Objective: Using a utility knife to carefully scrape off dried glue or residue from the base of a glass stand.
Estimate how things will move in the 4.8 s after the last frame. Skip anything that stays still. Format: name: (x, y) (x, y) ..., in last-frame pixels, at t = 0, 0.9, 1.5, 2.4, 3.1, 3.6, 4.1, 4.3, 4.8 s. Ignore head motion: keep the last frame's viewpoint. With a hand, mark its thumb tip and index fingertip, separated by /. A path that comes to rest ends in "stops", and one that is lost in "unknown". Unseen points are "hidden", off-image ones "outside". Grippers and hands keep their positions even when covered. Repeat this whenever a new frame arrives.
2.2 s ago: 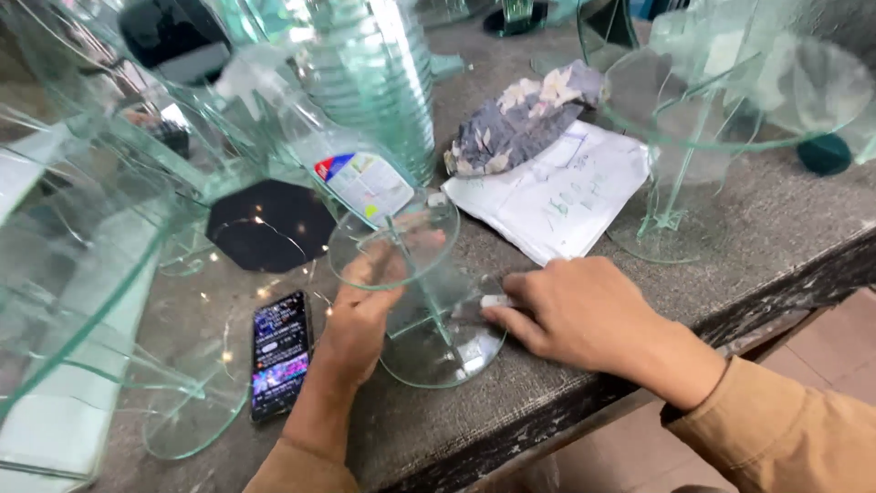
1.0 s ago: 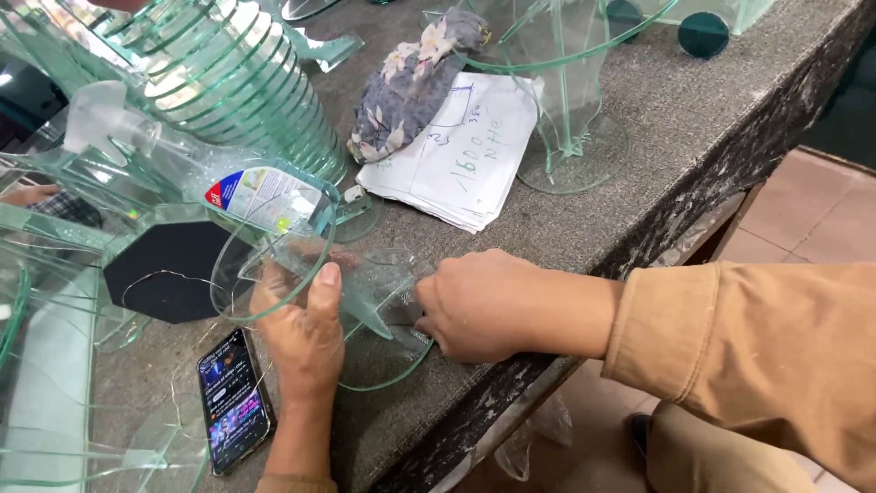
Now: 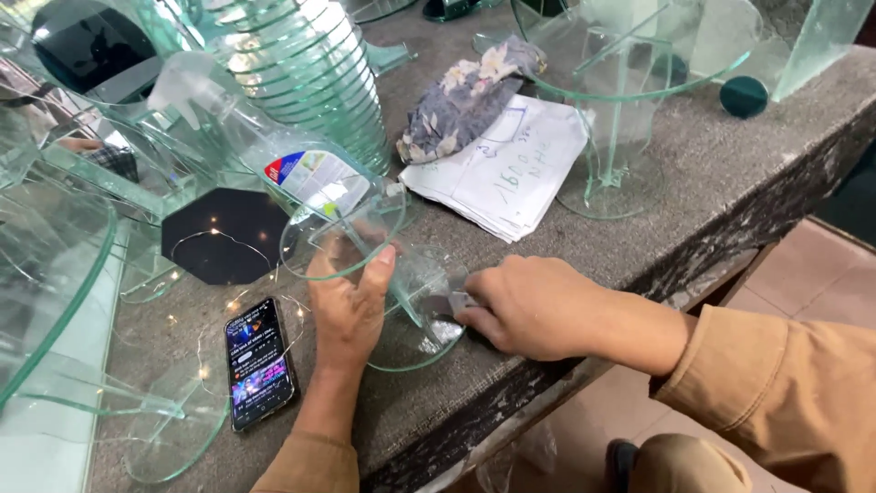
small round glass stand: (375, 274) (381, 274) (379, 267) (380, 273) (383, 272) (377, 297) (391, 288) (389, 283) (373, 287)
utility knife: (463, 303) (445, 298) (445, 290) (458, 291) (472, 289) (501, 284) (483, 229) (486, 221) (520, 233)
left hand: (380, 249)/(383, 234) (389, 248)/(386, 237) (389, 243)/(383, 234) (392, 242)/(388, 236) (390, 250)/(390, 240) (391, 252)/(385, 233) (396, 261)/(345, 221) (400, 256)/(351, 230) (372, 242)/(361, 249)
right hand: (466, 309)/(494, 310) (467, 285)/(461, 283) (460, 286)/(441, 273) (465, 302)/(463, 273) (475, 302)/(489, 281) (506, 298)/(508, 267) (481, 245)/(493, 224) (476, 235)/(502, 218) (493, 244)/(524, 225)

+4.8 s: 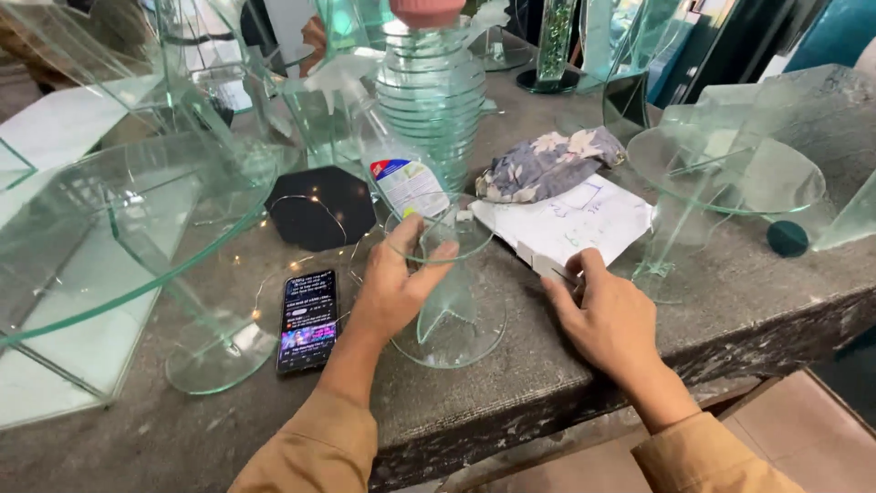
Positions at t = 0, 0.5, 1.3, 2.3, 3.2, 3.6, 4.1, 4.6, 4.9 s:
utility knife: (571, 281) (519, 329) (469, 341) (473, 345) (492, 349) (497, 326) (475, 348) (488, 375) (484, 365)
left hand: (459, 244)/(444, 247) (456, 244)/(439, 236) (455, 244)/(440, 221) (455, 244)/(441, 231) (469, 251)/(435, 252) (461, 276)/(442, 256) (457, 294)/(439, 260) (466, 302)/(433, 260) (462, 295)/(436, 260)
right hand: (547, 282)/(574, 276) (520, 348)/(542, 328) (469, 358)/(490, 346) (469, 359)/(492, 346) (493, 370)/(507, 359) (504, 336)/(531, 343) (468, 356)/(488, 378) (492, 386)/(500, 413) (493, 371)/(497, 394)

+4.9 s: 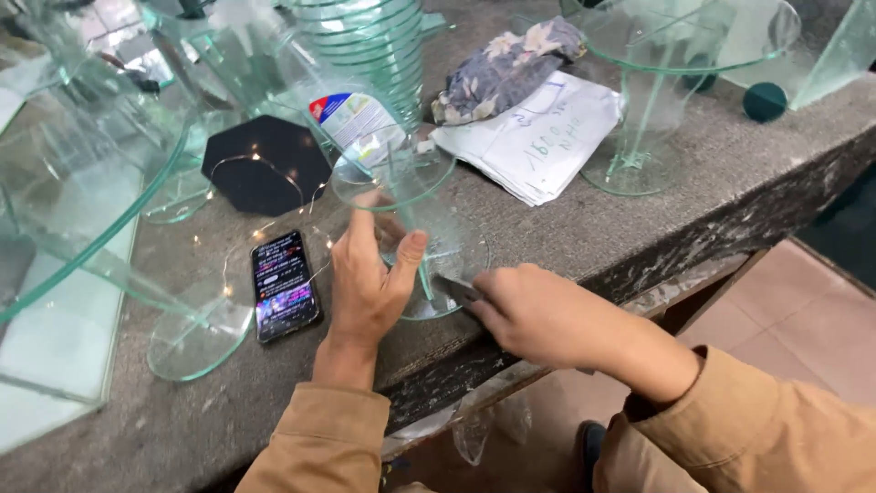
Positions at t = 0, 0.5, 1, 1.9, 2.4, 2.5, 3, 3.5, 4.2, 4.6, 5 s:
utility knife: (468, 296) (506, 325) (467, 282) (452, 335) (461, 332) (463, 331) (449, 305) (447, 288) (473, 319) (465, 338) (467, 336)
left hand: (427, 229)/(396, 198) (432, 230)/(399, 210) (431, 227)/(399, 220) (428, 234)/(389, 226) (424, 231)/(386, 227) (425, 233)/(387, 228) (426, 235)/(390, 237) (430, 234)/(393, 228) stops
right hand: (477, 300)/(486, 322) (520, 354)/(488, 303) (498, 308)/(454, 271) (453, 393)/(451, 318) unknown

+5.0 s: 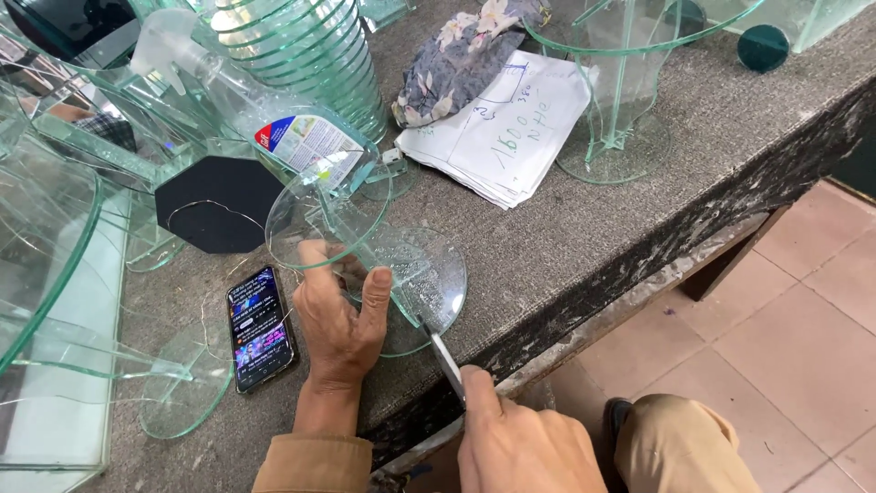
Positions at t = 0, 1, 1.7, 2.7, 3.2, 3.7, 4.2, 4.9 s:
utility knife: (446, 363) (429, 369) (468, 328) (435, 275) (439, 278) (443, 285) (443, 268) (448, 285)
right hand: (480, 440)/(478, 398) (464, 425)/(463, 374) (494, 372)/(495, 366) (439, 280)/(467, 274) (437, 288)/(482, 278) (436, 290)/(484, 278) (439, 285)/(485, 272) (439, 303)/(488, 287)

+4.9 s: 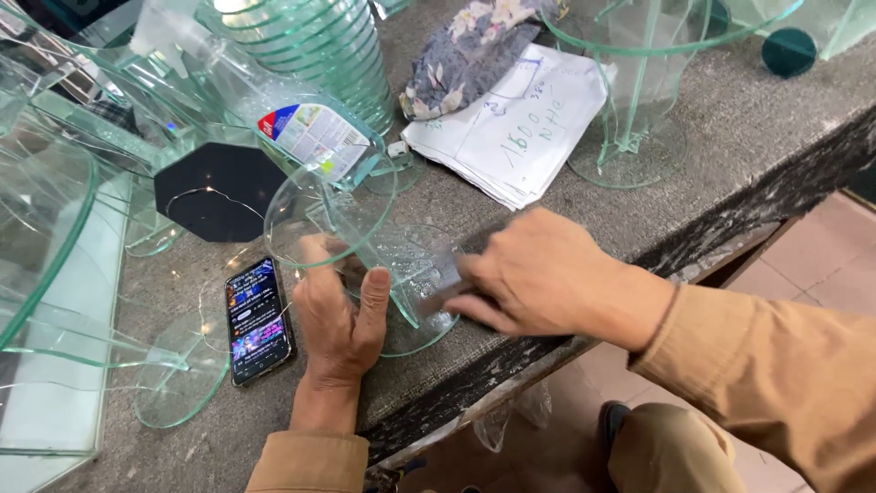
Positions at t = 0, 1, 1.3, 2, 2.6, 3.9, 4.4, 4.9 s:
utility knife: (454, 283) (435, 270) (452, 285) (456, 285) (440, 272) (437, 263) (441, 280) (451, 289)
right hand: (445, 302)/(495, 287) (437, 274)/(475, 267) (449, 293)/(494, 287) (455, 299)/(495, 284) (448, 277)/(475, 269) (437, 267)/(469, 256) (444, 280)/(475, 270) (451, 299)/(489, 282)

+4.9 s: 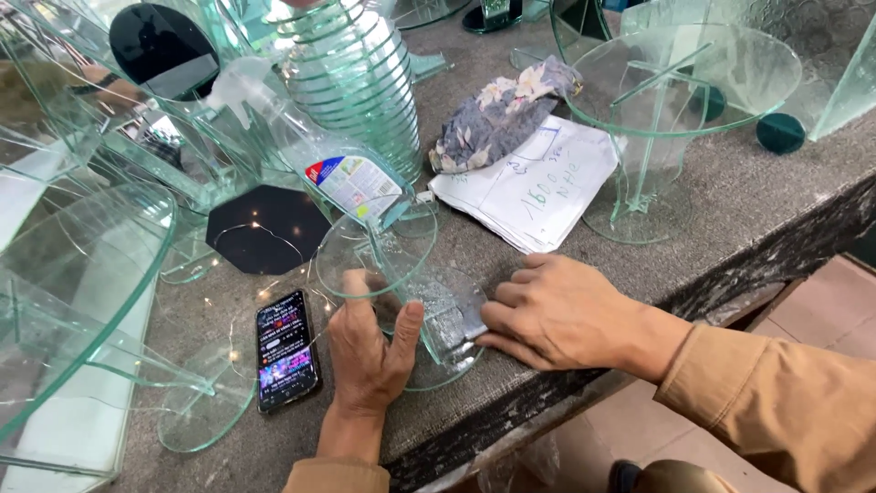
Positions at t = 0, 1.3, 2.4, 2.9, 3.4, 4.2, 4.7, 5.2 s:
small round glass stand: (407, 288) (405, 287) (403, 283) (404, 285) (405, 285) (397, 285) (384, 302) (384, 291)
utility knife: (474, 329) (470, 298) (468, 299) (471, 322) (490, 377) (533, 357) (556, 346) (476, 306)
left hand: (416, 303)/(389, 289) (419, 297)/(392, 285) (419, 303)/(389, 289) (419, 301)/(390, 285) (422, 299)/(389, 286) (423, 255)/(381, 265) (403, 283)/(392, 227) (405, 279)/(417, 259)
right hand: (475, 338)/(509, 324) (479, 299)/(507, 296) (475, 307)/(501, 301) (475, 325)/(509, 325) (493, 391)/(530, 377) (605, 430)/(609, 431) (571, 358)/(580, 350) (504, 317)/(509, 312)

